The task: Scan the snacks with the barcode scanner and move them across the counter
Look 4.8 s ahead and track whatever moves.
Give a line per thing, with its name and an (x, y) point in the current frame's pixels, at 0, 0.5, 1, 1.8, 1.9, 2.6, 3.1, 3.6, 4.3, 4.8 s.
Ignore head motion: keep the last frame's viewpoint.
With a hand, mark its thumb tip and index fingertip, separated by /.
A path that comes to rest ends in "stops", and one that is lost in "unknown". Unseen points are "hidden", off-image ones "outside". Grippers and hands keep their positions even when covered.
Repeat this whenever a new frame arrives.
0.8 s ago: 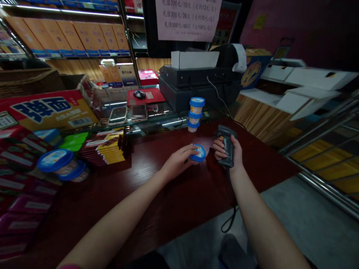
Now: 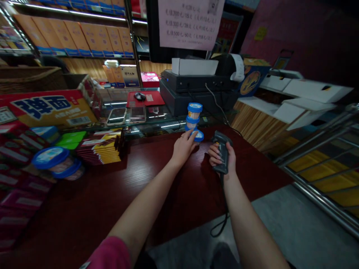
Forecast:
black handheld barcode scanner: (222, 150) (196, 164) (119, 185) (130, 181) (129, 181) (126, 185) (149, 176) (211, 160) (221, 154) (219, 154)
snack cup with blue lid: (53, 160) (53, 160) (56, 159) (103, 176) (105, 176) (104, 173) (104, 175) (159, 172) (201, 130) (201, 128)
left hand: (194, 144)/(197, 133) (115, 184)/(116, 168) (62, 168)/(57, 157) (97, 179)/(98, 168) (97, 178)/(98, 167) (96, 175)/(99, 166) (101, 181)/(99, 171) (156, 179)/(161, 164) (202, 134)/(201, 126) (200, 132)/(200, 125)
right hand: (226, 143)/(221, 146) (194, 154)/(192, 163) (115, 177)/(118, 184) (125, 173)/(126, 182) (125, 173)/(125, 183) (119, 178)/(120, 190) (144, 168)/(143, 180) (210, 152)/(206, 159) (223, 144)/(218, 149) (222, 146)/(218, 150)

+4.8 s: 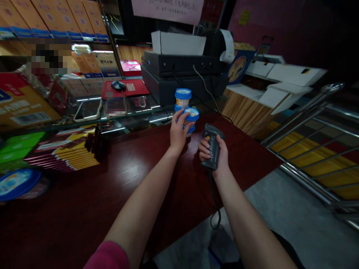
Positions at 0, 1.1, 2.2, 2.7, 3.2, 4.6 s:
black handheld barcode scanner: (213, 144) (121, 183) (88, 203) (167, 164) (213, 141) (194, 168)
snack cup with blue lid: (24, 185) (26, 184) (60, 185) (92, 181) (172, 125) (191, 106)
left hand: (190, 121)/(190, 113) (44, 189)/(19, 175) (55, 187)/(53, 175) (99, 190)/(89, 168) (175, 132)/(170, 117) outside
right hand: (215, 135)/(210, 140) (114, 170)/(117, 183) (78, 195)/(82, 207) (164, 154)/(162, 162) (215, 132)/(212, 137) (193, 157)/(194, 165)

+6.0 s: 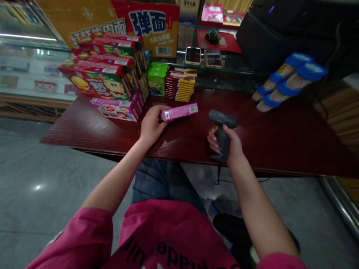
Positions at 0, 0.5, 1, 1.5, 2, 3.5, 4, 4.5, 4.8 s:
black handheld barcode scanner: (222, 132) (219, 134) (228, 133) (292, 138) (320, 141) (309, 138) (224, 129) (200, 128) (200, 127)
pink snack box: (179, 113) (182, 116) (185, 119) (238, 126) (277, 114) (246, 89) stops
red cartoon snack box: (95, 81) (95, 81) (95, 81) (95, 81) (95, 81) (95, 81) (95, 81) (95, 81) (108, 84)
left hand: (169, 119)/(169, 110) (167, 122)/(173, 113) (176, 124)/(176, 112) (224, 130)/(220, 121) (261, 118)/(261, 111) (228, 99)/(225, 87) (158, 121)/(155, 111) (96, 99)/(71, 91) (91, 87)/(83, 81)
right hand: (222, 125)/(216, 132) (218, 126)/(211, 136) (228, 124)/(219, 131) (298, 128)/(286, 134) (328, 131)/(315, 137) (316, 131)/(301, 135) (224, 121)/(217, 127) (199, 120)/(194, 126) (199, 119)/(194, 125)

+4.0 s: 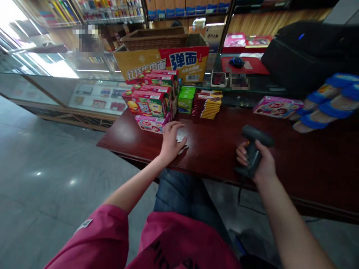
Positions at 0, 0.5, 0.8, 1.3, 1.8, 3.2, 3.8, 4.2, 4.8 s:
black handheld barcode scanner: (254, 149) (228, 145) (227, 145) (233, 146) (258, 158) (329, 157) stops
red cartoon snack box: (145, 104) (145, 104) (146, 105) (167, 115) (211, 133) (284, 99) (285, 88) (288, 89) (290, 90)
left hand: (185, 136)/(184, 127) (140, 116)/(124, 110) (139, 108)/(132, 103) (160, 121)/(142, 104) (197, 136)/(198, 125) (267, 105)/(262, 93) (275, 93)/(269, 82) (275, 96)/(269, 81) (276, 95)/(270, 79)
right hand: (254, 141)/(245, 146) (227, 138)/(221, 143) (226, 137)/(221, 142) (233, 137)/(227, 142) (261, 151)/(249, 157) (331, 146)/(317, 152) (329, 146)/(307, 151) (331, 146)/(311, 151) (330, 146)/(312, 151)

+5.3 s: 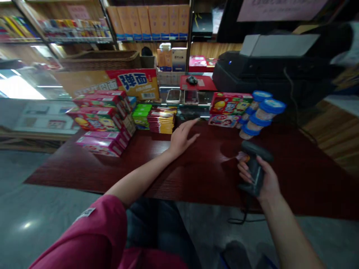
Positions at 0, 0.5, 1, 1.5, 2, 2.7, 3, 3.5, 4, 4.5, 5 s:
black handheld barcode scanner: (255, 166) (204, 164) (155, 164) (182, 167) (183, 169) (236, 166) (248, 167) (245, 166) (245, 168) (169, 165) (147, 161)
pink snack box: (98, 146) (98, 146) (106, 150) (148, 146) (155, 151) (198, 145) (223, 129) (226, 123) stops
left hand: (197, 134)/(198, 120) (106, 151)/(84, 141) (100, 151)/(90, 145) (135, 155)/(136, 147) (141, 157)/(144, 151) (186, 148)/(185, 138) (212, 133)/(209, 124) (215, 127)/(210, 123) (206, 140)/(203, 132) (117, 152)/(117, 147) (102, 142)/(88, 133)
right hand: (253, 156)/(251, 160) (202, 157)/(203, 157) (154, 154)/(148, 162) (178, 160)/(177, 166) (181, 162)/(177, 170) (235, 156)/(229, 161) (248, 157)/(241, 162) (245, 156)/(234, 162) (245, 159)/(239, 164) (166, 157)/(164, 162) (143, 155)/(140, 160)

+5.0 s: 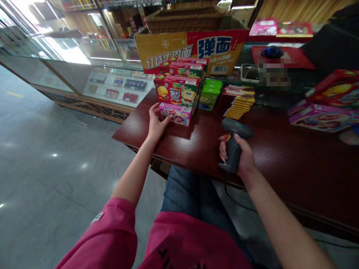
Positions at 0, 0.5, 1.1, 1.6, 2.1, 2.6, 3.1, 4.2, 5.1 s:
black handheld barcode scanner: (234, 143) (235, 144) (262, 150) (290, 168) (295, 168) outside outside outside (245, 147)
red cartoon snack box: (176, 91) (178, 93) (224, 116) (239, 134) (238, 133) (283, 139) (347, 102) (352, 97) (352, 97)
left hand: (171, 115)/(158, 104) (167, 96)/(160, 90) (205, 120)/(201, 103) (221, 136)/(225, 128) (222, 136)/(222, 127) (260, 136)/(262, 125) (320, 103)/(319, 86) (322, 110)/(316, 88) (172, 114)/(152, 98)
right hand: (232, 135)/(222, 140) (234, 135)/(224, 139) (262, 143)/(248, 147) (291, 160)/(272, 166) (293, 159)/(274, 165) outside outside outside (242, 138)/(236, 144)

